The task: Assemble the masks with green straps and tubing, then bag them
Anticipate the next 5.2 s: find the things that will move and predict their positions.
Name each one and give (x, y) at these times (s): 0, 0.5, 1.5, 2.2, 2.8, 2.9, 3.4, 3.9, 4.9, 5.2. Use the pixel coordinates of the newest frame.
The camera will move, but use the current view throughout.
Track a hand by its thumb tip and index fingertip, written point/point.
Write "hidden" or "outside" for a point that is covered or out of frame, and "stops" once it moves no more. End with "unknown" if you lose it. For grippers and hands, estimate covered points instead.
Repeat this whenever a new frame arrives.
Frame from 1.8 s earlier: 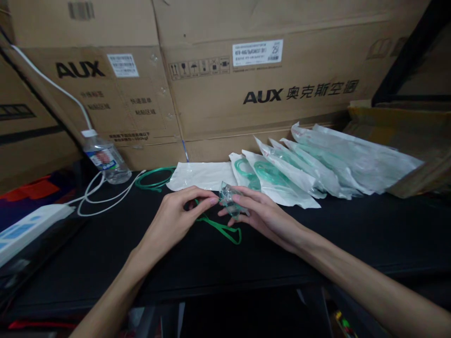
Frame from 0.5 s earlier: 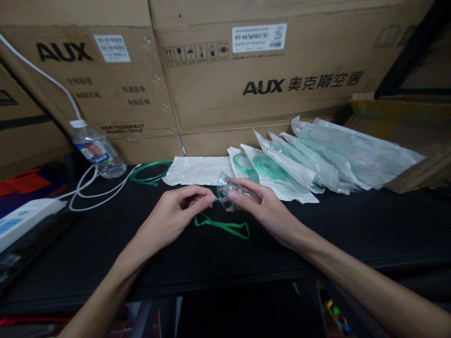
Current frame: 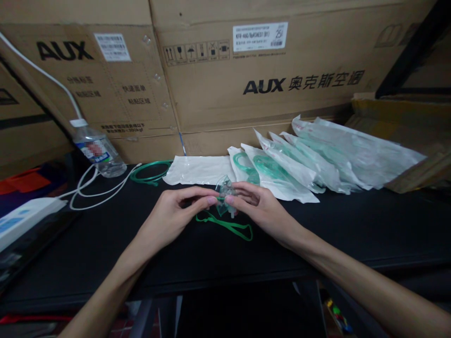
clear oxygen mask: (225, 198) (226, 203) (224, 205) (222, 198) (221, 206) (221, 214) (222, 206) (224, 202) (224, 211) (223, 213)
green elastic strap: (229, 225) (230, 226) (232, 226) (230, 231) (235, 236) (235, 238) (237, 233) (234, 229) (217, 219) (213, 217)
left hand: (217, 200)/(220, 199) (224, 213)/(223, 196) (219, 212)/(220, 202) (214, 210)/(215, 196) (203, 192)/(200, 195) (210, 197)/(206, 193) (207, 205)/(210, 205) (206, 196)/(208, 201) (214, 199)/(214, 199) (215, 201)/(216, 198)
right hand: (224, 200)/(224, 192) (227, 202)/(226, 190) (229, 202)/(225, 206) (227, 200)/(222, 189) (227, 222)/(222, 200) (227, 232)/(216, 208) (227, 223)/(220, 203) (227, 217)/(225, 199) (222, 224)/(227, 203) (225, 221)/(221, 209)

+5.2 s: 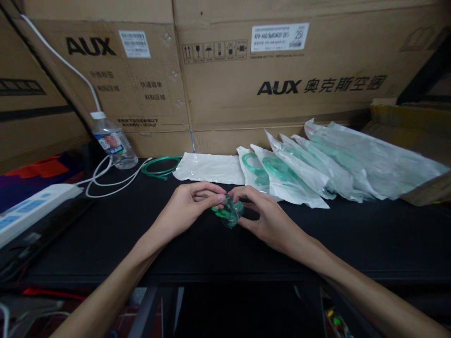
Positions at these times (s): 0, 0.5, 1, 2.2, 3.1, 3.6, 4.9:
clear oxygen mask: (232, 210) (228, 216) (229, 221) (229, 218) (224, 214) (214, 202) (264, 209)
green elastic strap: (222, 213) (220, 215) (222, 218) (242, 209) (222, 206) (229, 195) (216, 213)
left hand: (225, 198)/(226, 196) (227, 203)/(229, 201) (230, 210)/(232, 207) (228, 213)/(233, 203) (229, 211)/(233, 203) (220, 199)/(221, 194) (190, 238)/(190, 231)
right hand: (234, 219)/(230, 207) (241, 224)/(233, 213) (232, 210)/(232, 210) (235, 211)/(231, 209) (238, 202)/(232, 206) (252, 190)/(250, 194) (263, 219)/(262, 201)

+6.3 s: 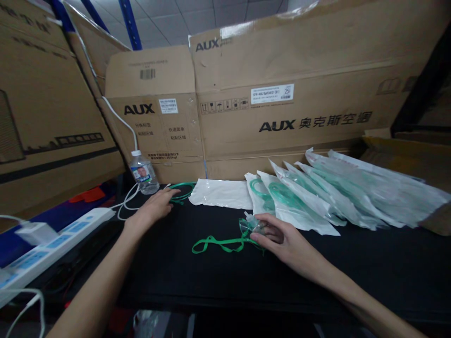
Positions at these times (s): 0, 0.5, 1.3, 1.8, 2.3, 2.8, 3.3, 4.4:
clear oxygen mask: (251, 226) (251, 226) (271, 237) (245, 225) (247, 232) (249, 241) (251, 250) (293, 197)
green elastic strap: (220, 244) (220, 244) (241, 245) (251, 250) (242, 243) (236, 253) (229, 266) (262, 230)
coiled green tubing: (181, 192) (182, 190) (185, 205) (200, 251) (199, 247) (191, 245) (195, 252) (211, 255)
left hand: (175, 203)/(180, 193) (181, 198)/(180, 195) (173, 217)/(177, 206) (181, 279)/(193, 262) (188, 277)/(192, 279) (216, 259)/(213, 262) (192, 241)/(187, 219) (221, 225)/(222, 223)
right hand: (251, 237)/(249, 225) (252, 236)/(250, 227) (255, 240)/(256, 229) (237, 227)/(236, 228) (228, 227)/(230, 225) (224, 257)/(230, 263) (235, 259)/(239, 255) (287, 214)/(293, 186)

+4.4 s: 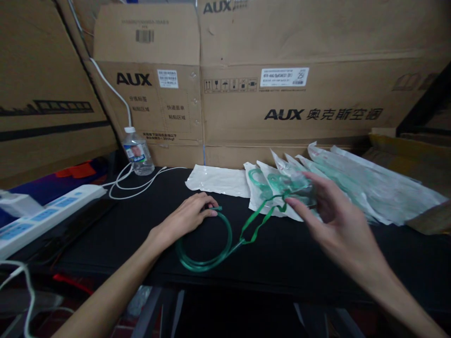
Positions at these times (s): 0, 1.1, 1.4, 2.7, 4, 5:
clear oxygen mask: (295, 187) (243, 207) stops
green elastic strap: (259, 218) (258, 234) (260, 236) hidden hidden hidden
left hand: (216, 211)/(217, 209) (220, 208)/(221, 204) (223, 210)/(223, 206) (224, 206)/(221, 216) (219, 207)/(220, 218) (227, 205)/(226, 212)
right hand: (287, 203)/(295, 176) (233, 210)/(233, 202) (233, 215)/(229, 208) (232, 211)/(227, 207) stops

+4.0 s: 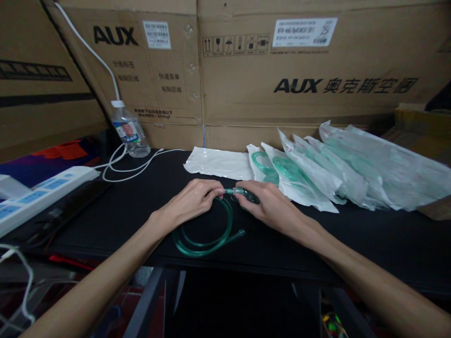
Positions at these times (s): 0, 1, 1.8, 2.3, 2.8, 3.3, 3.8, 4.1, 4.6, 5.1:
clear oxygen mask: (246, 194) (246, 191) (249, 205) (247, 208) (247, 213) (245, 205) (244, 210) (244, 201) (270, 177) (282, 183)
green elastic strap: hidden hidden (267, 223) (262, 223) (261, 231) (259, 225) (245, 221) (244, 215) (266, 183) (253, 180)
coiled green tubing: (204, 226) (206, 228) (213, 225) (205, 217) (206, 215) (188, 202) (210, 170) (221, 168) (249, 141) (245, 153)
left hand: (220, 190)/(221, 201) (229, 187)/(228, 195) (229, 213)/(223, 202) (214, 237)/(209, 242) (214, 242)/(207, 235) (212, 214)/(206, 221) (219, 182)/(227, 191) (230, 174)/(230, 170) (237, 201)/(225, 186) (224, 179)/(212, 186)
right hand: (237, 196)/(232, 192) (236, 193)/(231, 190) (234, 190)/(241, 199) (233, 192)/(243, 201) (235, 197)/(239, 194) (233, 186)/(240, 195) (214, 173)/(216, 180) (224, 170)/(221, 178) (262, 141)/(256, 153) (266, 142)/(263, 155)

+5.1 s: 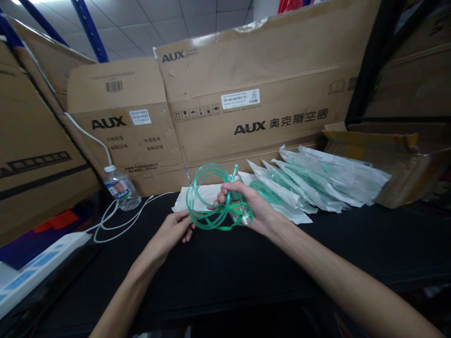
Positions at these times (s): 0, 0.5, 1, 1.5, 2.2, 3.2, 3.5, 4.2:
clear oxygen mask: (242, 214) (240, 222) (242, 213) (249, 206) (286, 260) (258, 273) (267, 269) (264, 276)
green elastic strap: (220, 216) (205, 212) (218, 203) (226, 195) (253, 246) (225, 250) (236, 243) (231, 246)
coiled green tubing: (210, 196) (198, 220) (211, 201) (216, 191) (241, 255) (211, 259) (225, 248) (223, 254)
empty white packaging pouch: (196, 198) (196, 198) (198, 199) (188, 220) (181, 224) (177, 220) (176, 221) (189, 221)
left hand: (205, 217)/(197, 226) (186, 212)/(192, 204) (179, 199)/(174, 206) (162, 202)/(159, 202) (186, 255)/(188, 236) (190, 233)/(187, 233) (193, 233)/(196, 225) (215, 244)/(212, 226)
right hand: (223, 186)/(224, 194) (217, 211)/(217, 213) (224, 195)/(224, 196) (229, 185)/(230, 188) (251, 235)/(253, 240) (231, 239)/(234, 248) (239, 234)/(245, 245) (230, 242)/(239, 253)

